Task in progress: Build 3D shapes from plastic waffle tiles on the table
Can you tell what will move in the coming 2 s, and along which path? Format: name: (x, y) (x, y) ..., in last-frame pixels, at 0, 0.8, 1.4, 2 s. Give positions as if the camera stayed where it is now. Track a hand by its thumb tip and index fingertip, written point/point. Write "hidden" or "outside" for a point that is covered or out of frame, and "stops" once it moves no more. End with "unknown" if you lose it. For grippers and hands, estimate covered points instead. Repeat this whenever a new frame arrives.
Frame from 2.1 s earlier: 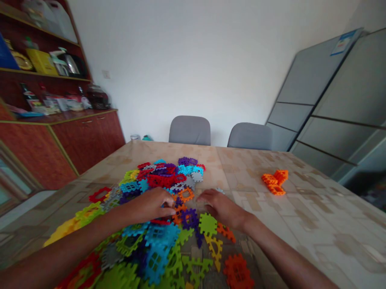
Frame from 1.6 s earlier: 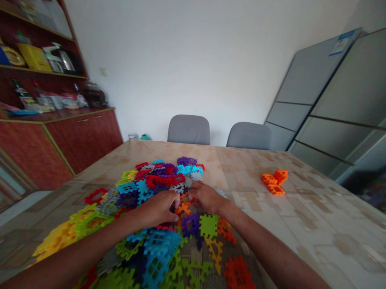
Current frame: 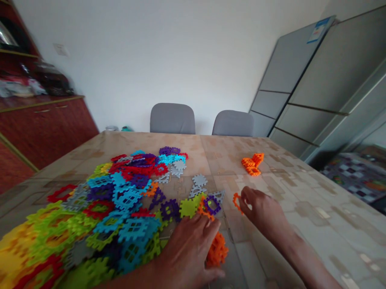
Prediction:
orange square frame tile: (238, 203) (227, 214) stops
stack of orange square tiles: (217, 249) (214, 246) (214, 257) (212, 254)
left hand: (222, 275)/(220, 226) (182, 275)/(199, 243) (146, 195)/(153, 186) (144, 197)/(162, 180)
right hand: (241, 200)/(243, 204) (216, 266)/(207, 222) (223, 273)/(201, 245) (218, 272)/(198, 233)

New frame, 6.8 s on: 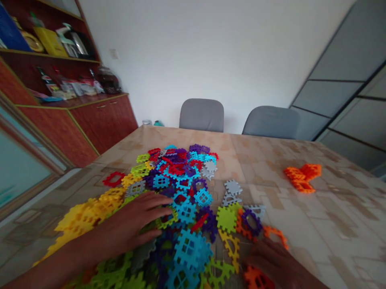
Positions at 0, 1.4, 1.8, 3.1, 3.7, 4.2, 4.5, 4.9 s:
stack of orange square tiles: (259, 279) (309, 217) (302, 212) (297, 181) (289, 198) (290, 187) (299, 170) (300, 171)
pile of colorful waffle tiles: (160, 213) (198, 168) stops
left hand: (159, 232)/(173, 217) (219, 264)/(232, 258) (205, 262)/(225, 255) (210, 242)/(229, 239) (291, 205)/(287, 191) (291, 188)/(287, 178) (298, 171)/(294, 163) (301, 170)/(297, 163)
right hand: outside/(242, 266) (311, 232)/(296, 209) (303, 223)/(298, 197) (292, 188)/(293, 175) (298, 195)/(301, 185) (350, 199)/(345, 192) (344, 198)/(340, 192) (343, 200)/(337, 191)

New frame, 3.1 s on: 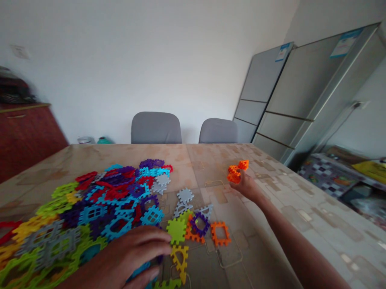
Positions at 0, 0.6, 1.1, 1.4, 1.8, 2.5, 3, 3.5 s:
stack of orange square tiles: (234, 177) (230, 192) (231, 182) (236, 167) stops
left hand: (151, 267)/(171, 252) (231, 198)/(229, 187) (232, 183)/(229, 176) (236, 168)/(233, 162) (238, 167)/(235, 162) (235, 177)/(232, 172) stops
right hand: (232, 183)/(232, 172) (236, 188)/(238, 179) (265, 181)/(264, 177) (263, 182)/(262, 177) (263, 183)/(260, 178) (260, 183)/(255, 181) stops

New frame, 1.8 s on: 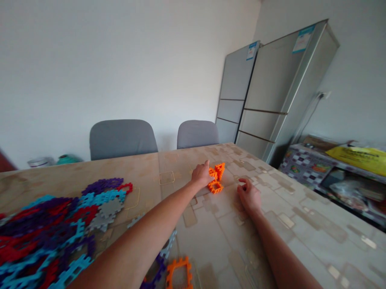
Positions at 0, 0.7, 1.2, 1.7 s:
left hand: (213, 173)/(210, 167) (210, 186)/(207, 179) stops

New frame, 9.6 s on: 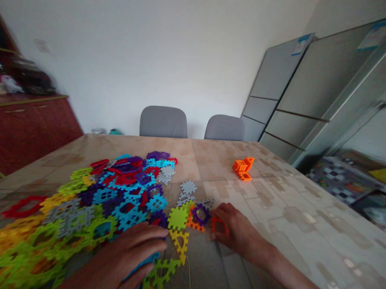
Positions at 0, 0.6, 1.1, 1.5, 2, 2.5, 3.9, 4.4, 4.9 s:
orange square frame tile: (220, 228) (217, 237) (224, 235) (219, 232) (216, 236) (215, 236) (223, 222) (222, 220) (187, 227)
purple tile with round hole: (201, 214) (201, 215) (194, 236) (166, 219) (170, 201) (170, 201) (170, 201) (170, 201) hidden
orange triangle tile: (195, 221) (194, 220) (190, 232) (160, 220) (134, 243) outside outside (122, 213) (101, 216)
pile of colorful waffle tiles: (106, 209) (106, 209) (106, 209) (106, 209) (106, 209) (56, 243) (61, 259) (30, 287) (53, 269)
left hand: (147, 265)/(166, 249) (191, 225)/(203, 208) (181, 237)/(200, 215) (151, 219)/(156, 227) (132, 248)/(147, 237) outside outside/(94, 273) (117, 222)/(133, 208) (98, 222)/(114, 208)
right hand: (215, 235)/(209, 221) (222, 252)/(216, 235) (227, 248)/(224, 234) (217, 240)/(217, 229) (219, 250)/(210, 229) (218, 249)/(208, 227) (221, 231)/(223, 217) (221, 227)/(219, 216) (176, 221)/(173, 205)

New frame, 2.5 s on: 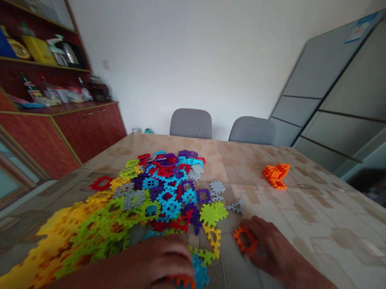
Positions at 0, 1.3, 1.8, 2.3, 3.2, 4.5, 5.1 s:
orange square frame tile: (245, 239) (254, 228) (253, 225) (220, 223) hidden (241, 229) (242, 229)
orange triangle tile: (181, 280) (138, 250) (169, 199) (152, 199) (135, 167) hidden (133, 211)
pile of colorful waffle tiles: (145, 210) (144, 223) (129, 237) (133, 231) (143, 213) hidden (148, 223)
left hand: (182, 282)/(196, 277) (134, 262)/(151, 242) (167, 206)/(176, 197) (153, 203)/(161, 195) (145, 169)/(145, 165) unknown
right hand: (250, 253)/(238, 229) (251, 236)/(253, 222) (251, 232)/(248, 220) (209, 216)/(205, 201) (173, 214)/(166, 202) (241, 235)/(233, 217) (244, 236)/(236, 219)

